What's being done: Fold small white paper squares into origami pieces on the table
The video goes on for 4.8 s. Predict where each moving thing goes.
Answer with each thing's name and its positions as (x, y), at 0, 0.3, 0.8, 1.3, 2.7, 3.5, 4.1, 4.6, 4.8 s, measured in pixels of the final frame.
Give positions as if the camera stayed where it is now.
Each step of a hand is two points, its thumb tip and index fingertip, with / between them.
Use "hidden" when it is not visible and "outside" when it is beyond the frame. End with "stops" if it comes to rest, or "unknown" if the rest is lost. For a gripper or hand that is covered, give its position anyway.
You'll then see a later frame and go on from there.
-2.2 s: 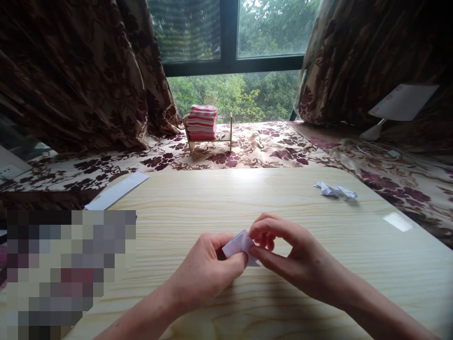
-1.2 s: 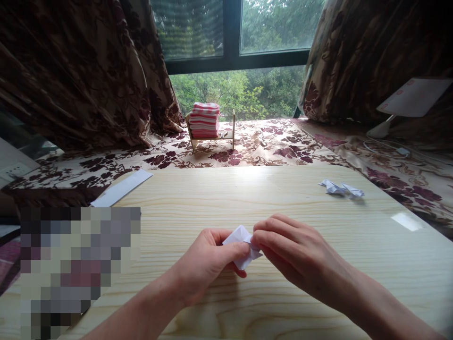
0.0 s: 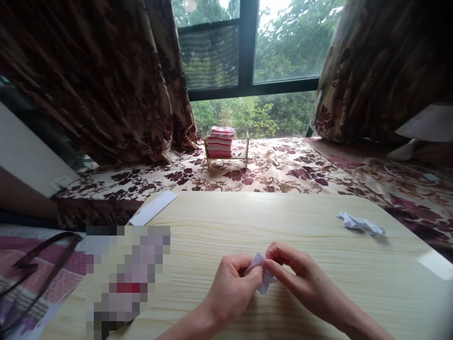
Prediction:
small folded white paper square: (260, 272) (244, 260) (235, 237) (240, 243) (244, 249) stops
left hand: (266, 263)/(265, 285) (248, 254)/(249, 268) (238, 231)/(245, 242) (243, 233)/(250, 241) (245, 239)/(247, 255) (247, 245)/(247, 256) (249, 246)/(247, 258) (245, 244)/(249, 258) (245, 241)/(248, 258)
right hand: (264, 260)/(268, 273) (246, 244)/(252, 260) (252, 237)/(249, 232) (251, 241)/(246, 243) (250, 241)/(250, 249) (248, 240)/(249, 251) (255, 242)/(253, 245) (253, 248)/(247, 248) (254, 250)/(248, 251)

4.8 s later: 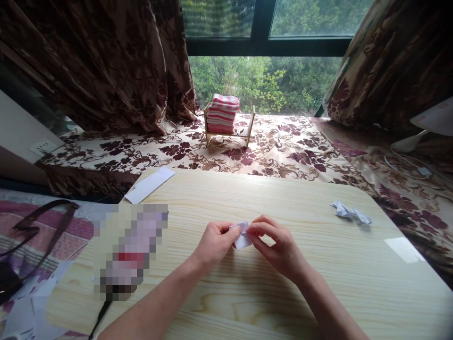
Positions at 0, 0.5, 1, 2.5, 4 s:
left hand: (244, 226)/(246, 241) (245, 227)/(249, 241) (246, 227)/(250, 240) (249, 233)/(250, 244) (254, 239)/(252, 248)

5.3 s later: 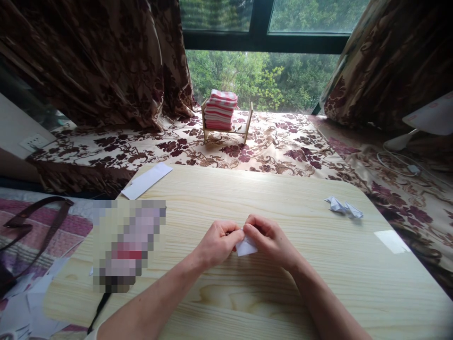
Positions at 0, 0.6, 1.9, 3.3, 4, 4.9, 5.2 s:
small folded white paper square: (245, 244) (245, 241) (237, 225) stops
left hand: (246, 234)/(240, 247) (250, 237)/(245, 250) (242, 221)/(245, 233) (240, 227)/(242, 237) (238, 227)/(239, 237) (237, 222)/(239, 230) (237, 223)/(236, 234)
right hand: (243, 227)/(249, 239) (246, 222)/(252, 237) (246, 228)/(246, 228) (245, 227)/(245, 226) (250, 228)/(241, 228) (247, 227)/(239, 228) (245, 222)/(245, 233)

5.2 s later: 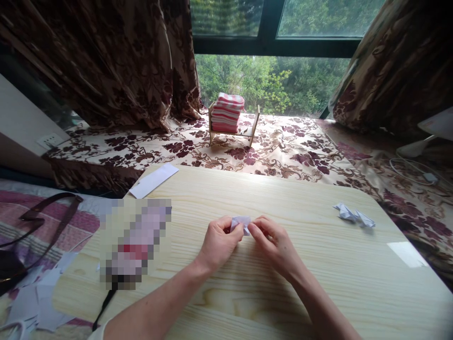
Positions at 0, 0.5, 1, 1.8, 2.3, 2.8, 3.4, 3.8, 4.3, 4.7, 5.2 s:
small folded white paper square: (241, 225) (242, 226) (243, 229) (239, 222) (241, 223) (240, 226) (243, 227) (244, 229) (243, 229) (245, 232) (245, 236)
left hand: (243, 226)/(241, 237) (247, 226)/(249, 233) (249, 228)/(250, 231) (245, 220)/(246, 225) (245, 221)/(248, 226) (246, 220)/(248, 226) (249, 222)/(253, 226) (252, 227)/(255, 229) (250, 228)/(252, 234) (252, 230)/(252, 238) (254, 231)/(246, 247)

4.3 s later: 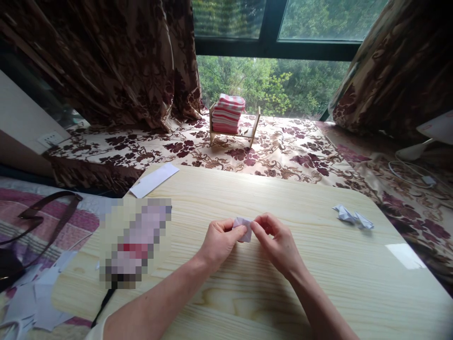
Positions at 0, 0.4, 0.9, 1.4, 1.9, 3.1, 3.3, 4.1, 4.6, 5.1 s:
small folded white paper square: (243, 229) (244, 232) (245, 236) (247, 235) (243, 235) (238, 242) (241, 243) (246, 238) (244, 238) (247, 234)
left hand: (250, 228)/(251, 234) (251, 230)/(252, 238) (254, 231)/(246, 246) (255, 231)/(247, 245) (246, 229)/(238, 241) (244, 231)/(241, 240) (246, 227)/(242, 239) (254, 234)/(252, 241) (253, 233)/(250, 240) (253, 231)/(248, 241)
right hand: (253, 223)/(253, 229) (251, 224)/(252, 234) (249, 225)/(253, 239) (251, 222)/(257, 240) (249, 221)/(251, 238) (245, 230)/(250, 245) (247, 230)/(252, 246) (256, 225)/(258, 243) (253, 230)/(254, 241) (254, 228)/(253, 239)

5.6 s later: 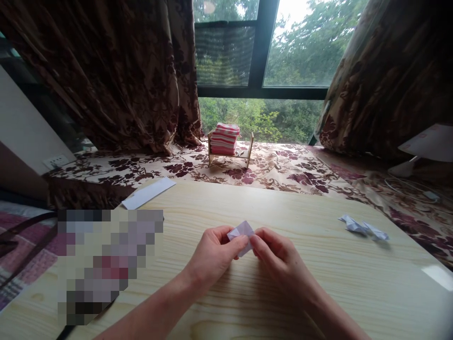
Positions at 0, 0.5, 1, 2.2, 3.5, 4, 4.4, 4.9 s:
small folded white paper square: (242, 238) (242, 240) (242, 242) (241, 241) (242, 246) stops
left hand: (249, 237)/(246, 250) (250, 239)/(249, 250) (252, 241)/(250, 252) (246, 243)/(244, 253) (251, 242)/(251, 255) (251, 244)/(250, 260) (250, 247)/(248, 264) (253, 247)/(248, 267)
right hand: (252, 236)/(254, 254) (257, 231)/(263, 255) (254, 234)/(262, 256) (257, 246)/(251, 235) (260, 248)/(248, 243) (258, 249)/(250, 250) (257, 249)/(255, 254) (257, 251)/(258, 259)

